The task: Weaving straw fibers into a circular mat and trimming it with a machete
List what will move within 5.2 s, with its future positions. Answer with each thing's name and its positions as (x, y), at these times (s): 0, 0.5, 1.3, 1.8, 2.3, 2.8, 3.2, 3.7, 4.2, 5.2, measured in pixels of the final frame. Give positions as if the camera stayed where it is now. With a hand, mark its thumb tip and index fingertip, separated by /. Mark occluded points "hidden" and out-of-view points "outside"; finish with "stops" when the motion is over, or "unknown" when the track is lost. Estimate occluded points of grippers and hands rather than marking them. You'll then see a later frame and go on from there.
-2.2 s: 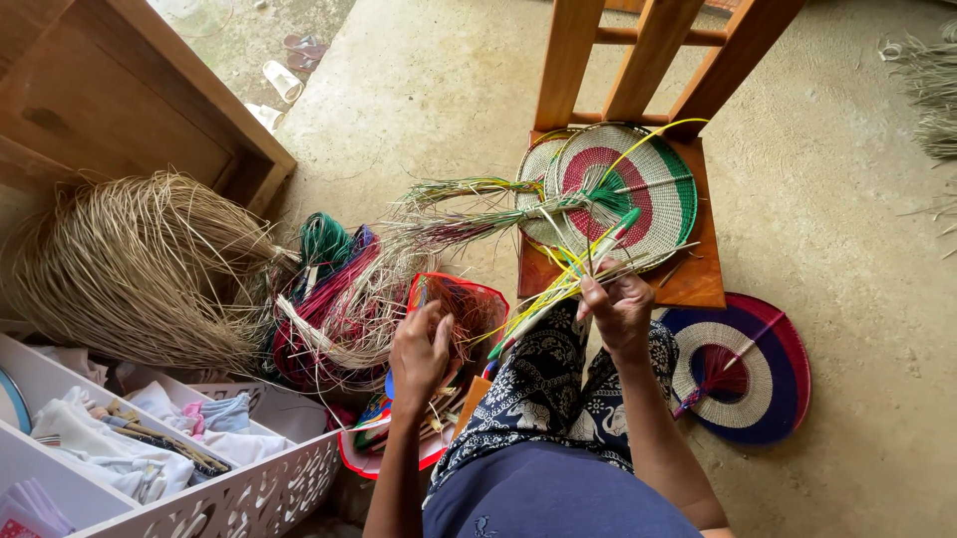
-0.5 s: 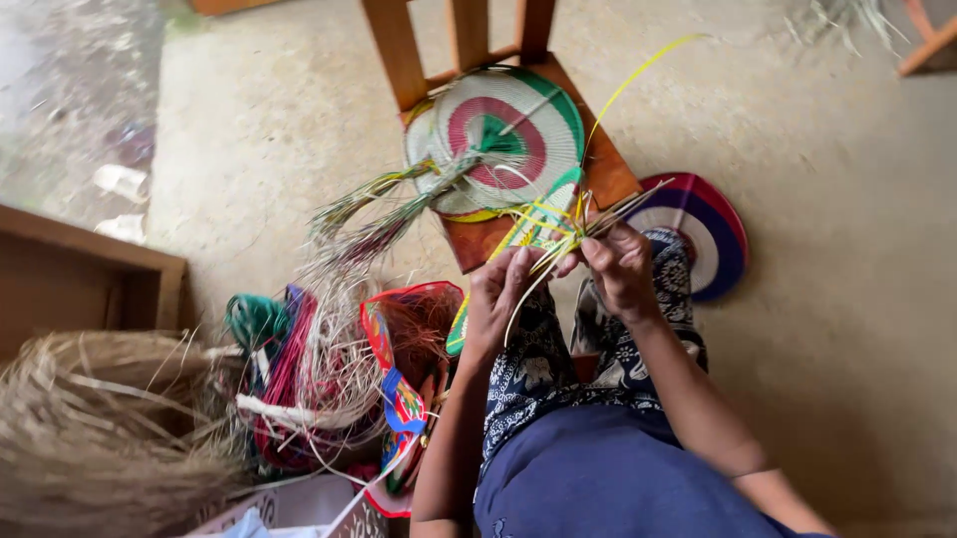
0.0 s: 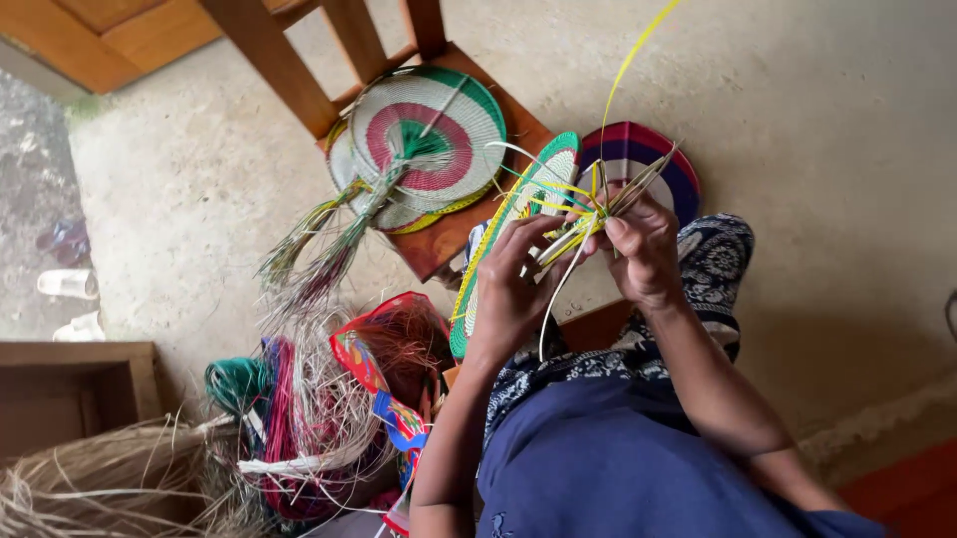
round woven straw fan with green and yellow rim: (516, 232) (600, 170) outside outside outside outside outside outside outside outside
left hand: (573, 255)/(561, 217) (602, 213)/(611, 180) outside outside outside outside outside outside outside outside
right hand: (609, 219)/(596, 200) (646, 186)/(629, 168) (752, 42)/(737, 52) outside outside outside outside outside outside unknown

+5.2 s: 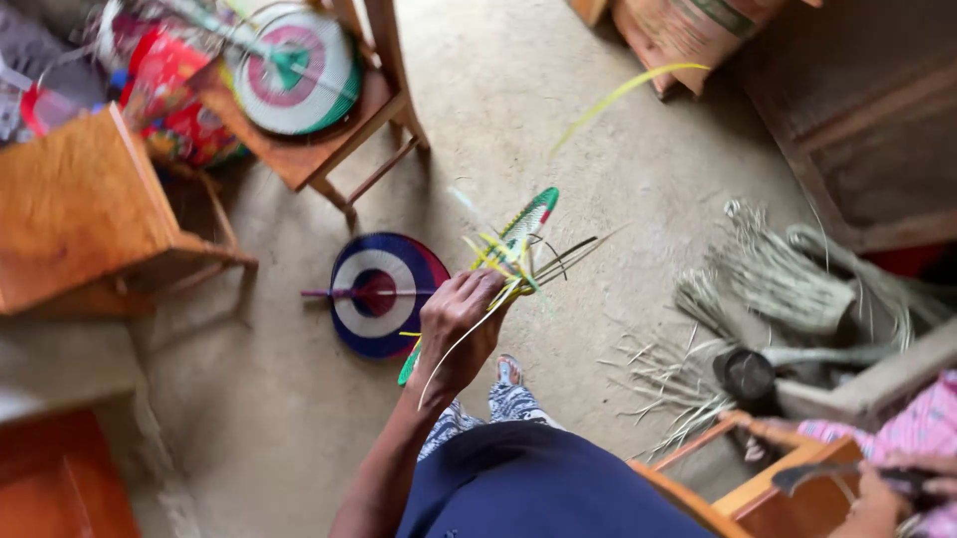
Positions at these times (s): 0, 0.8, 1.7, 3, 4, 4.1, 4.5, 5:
round woven straw fan with green and yellow rim: (493, 269) (487, 308) (60, 213) outside outside outside outside (23, 2)
curved machete with wooden handle: hidden hidden (536, 254) (282, 4) (223, 44) (207, 66) (153, 133) (145, 137)
left hand: (514, 294)/(508, 279) (502, 318)/(489, 305) (74, 204)/(58, 190) outside outside outside outside (39, 10)/outside

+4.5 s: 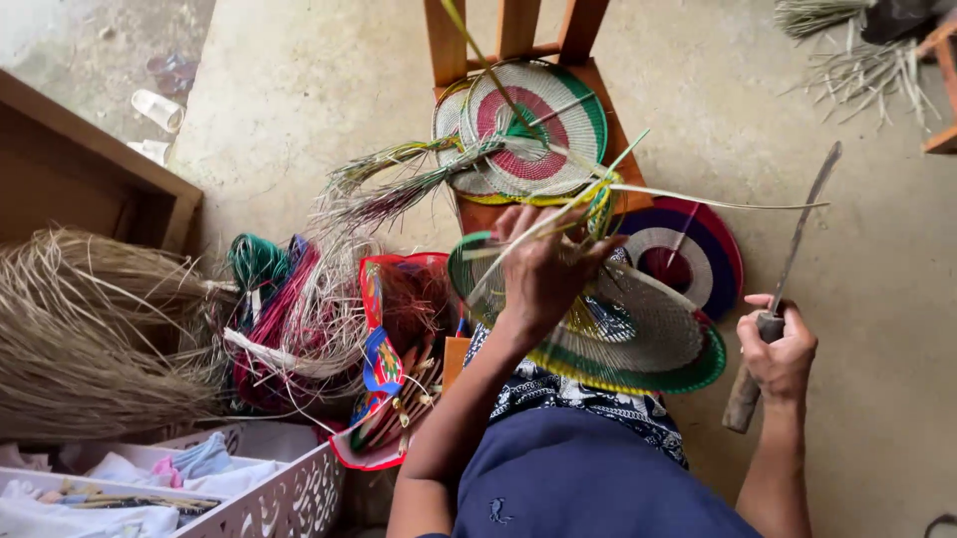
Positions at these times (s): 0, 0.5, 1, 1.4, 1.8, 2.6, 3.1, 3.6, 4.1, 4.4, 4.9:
round woven straw fan with green and yellow rim: (591, 314) (611, 345) (624, 329) (583, 300) (570, 312) (557, 318) (560, 320) (562, 322) (564, 325) (566, 331) (562, 334)
curved machete with wooden handle: (781, 291) (781, 306) (799, 311) (703, 324) (709, 326) (742, 326) (739, 323) (745, 317) (676, 301) (621, 294) (606, 300)
left hand: (620, 243)/(585, 210) (671, 305)/(651, 273) (674, 293)/(680, 272) (594, 283)/(594, 265) (575, 306)/(582, 287) (522, 311)/(526, 308) (547, 321)/(547, 324) (541, 315)/(543, 306) (573, 308)/(574, 293) (588, 304)/(602, 303) (581, 307)/(592, 305)
right hand: (749, 322)/(752, 303) (742, 327)/(752, 323) (784, 337)/(764, 346) (699, 356)/(678, 355) (708, 360)/(682, 354) (735, 360)/(709, 353) (725, 361)/(706, 357) (732, 354)/(713, 351) (683, 327)/(659, 332) (629, 323)/(617, 338) (612, 312)/(611, 354)

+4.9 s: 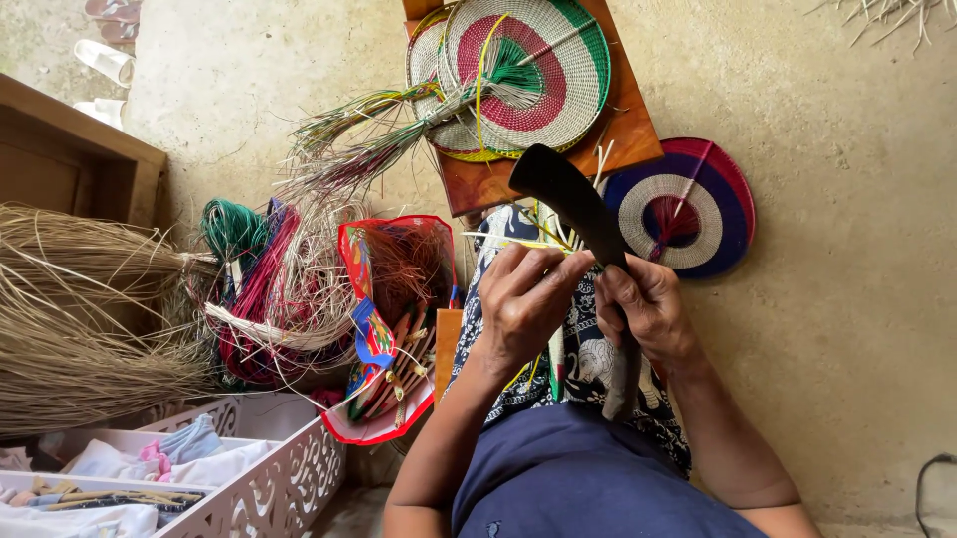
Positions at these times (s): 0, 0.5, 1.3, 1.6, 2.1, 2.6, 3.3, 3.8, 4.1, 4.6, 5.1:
round woven straw fan with green and yellow rim: (556, 291) (519, 273) (521, 281) (525, 273) (529, 264) (521, 231) (518, 276) (524, 271) (520, 279) (517, 294) (516, 311)
curved machete with wooden handle: (606, 251) (543, 330) (640, 200) (605, 249) (606, 252) (398, 270) (676, 97) (652, 117) (618, 122) (532, 155) (553, 170)
left hand: (577, 260)/(590, 258) (561, 240)/(578, 244) (548, 269)/(557, 278) (578, 276)/(582, 277) (583, 268)/(589, 268) (551, 308)/(549, 301) (539, 219)/(541, 212) (539, 206)/(543, 204) (532, 190)/(533, 181) (562, 208)/(566, 202) (567, 212)/(579, 211)
right hand: (613, 265)/(612, 310) (576, 336)/(584, 341) (644, 259)/(648, 258) (610, 286)/(622, 298) (614, 283)/(607, 318) (428, 308)/(442, 273) (681, 133)/(688, 148) (662, 155)/(663, 168) (626, 142)/(617, 170) (554, 202)/(580, 207) (563, 220)/(594, 249)

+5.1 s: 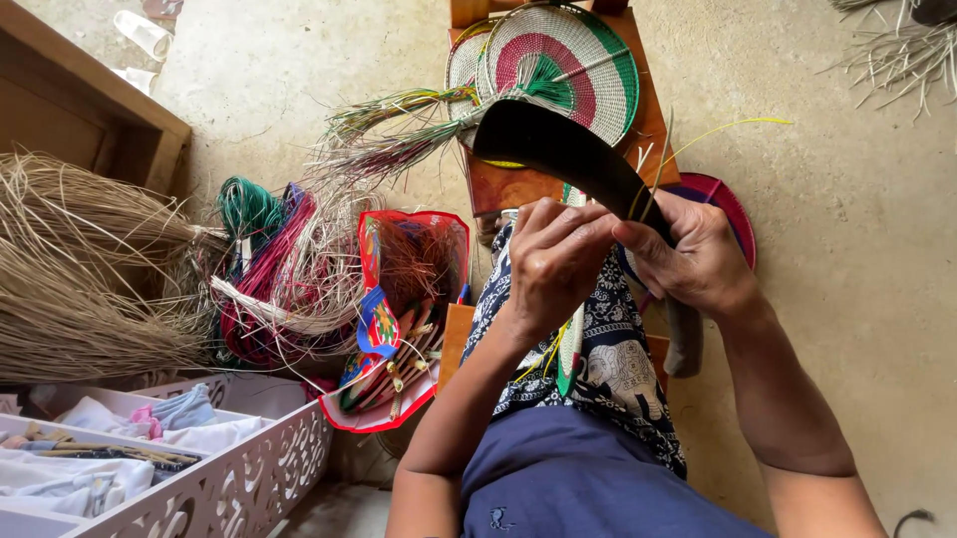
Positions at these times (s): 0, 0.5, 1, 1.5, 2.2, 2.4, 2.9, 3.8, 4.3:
round woven straw fan with green and yellow rim: (570, 306) (570, 297) (578, 309) (581, 279) (581, 279) (581, 279) (581, 279) (690, 249) (560, 303)
curved machete with wooden handle: (606, 179) (655, 160) (646, 199) (600, 253) (495, 405) (546, 382) (773, 310) (765, 330) (819, 359)
left hand: (615, 221)/(627, 221) (629, 224)/(639, 222) (632, 221)/(637, 230) (620, 210)/(623, 169) (533, 337)/(538, 338) (444, 267)/(445, 268) (465, 255)/(458, 240) (709, 236)/(714, 205) (648, 271)/(637, 272)
right hand: (611, 228)/(634, 260) (649, 215)/(655, 249) (670, 217)/(677, 270) (658, 285)/(668, 321) (543, 383)/(588, 406) (593, 374)/(614, 398) (790, 316)/(757, 339) (762, 350)/(719, 342) (851, 365)/(777, 348)

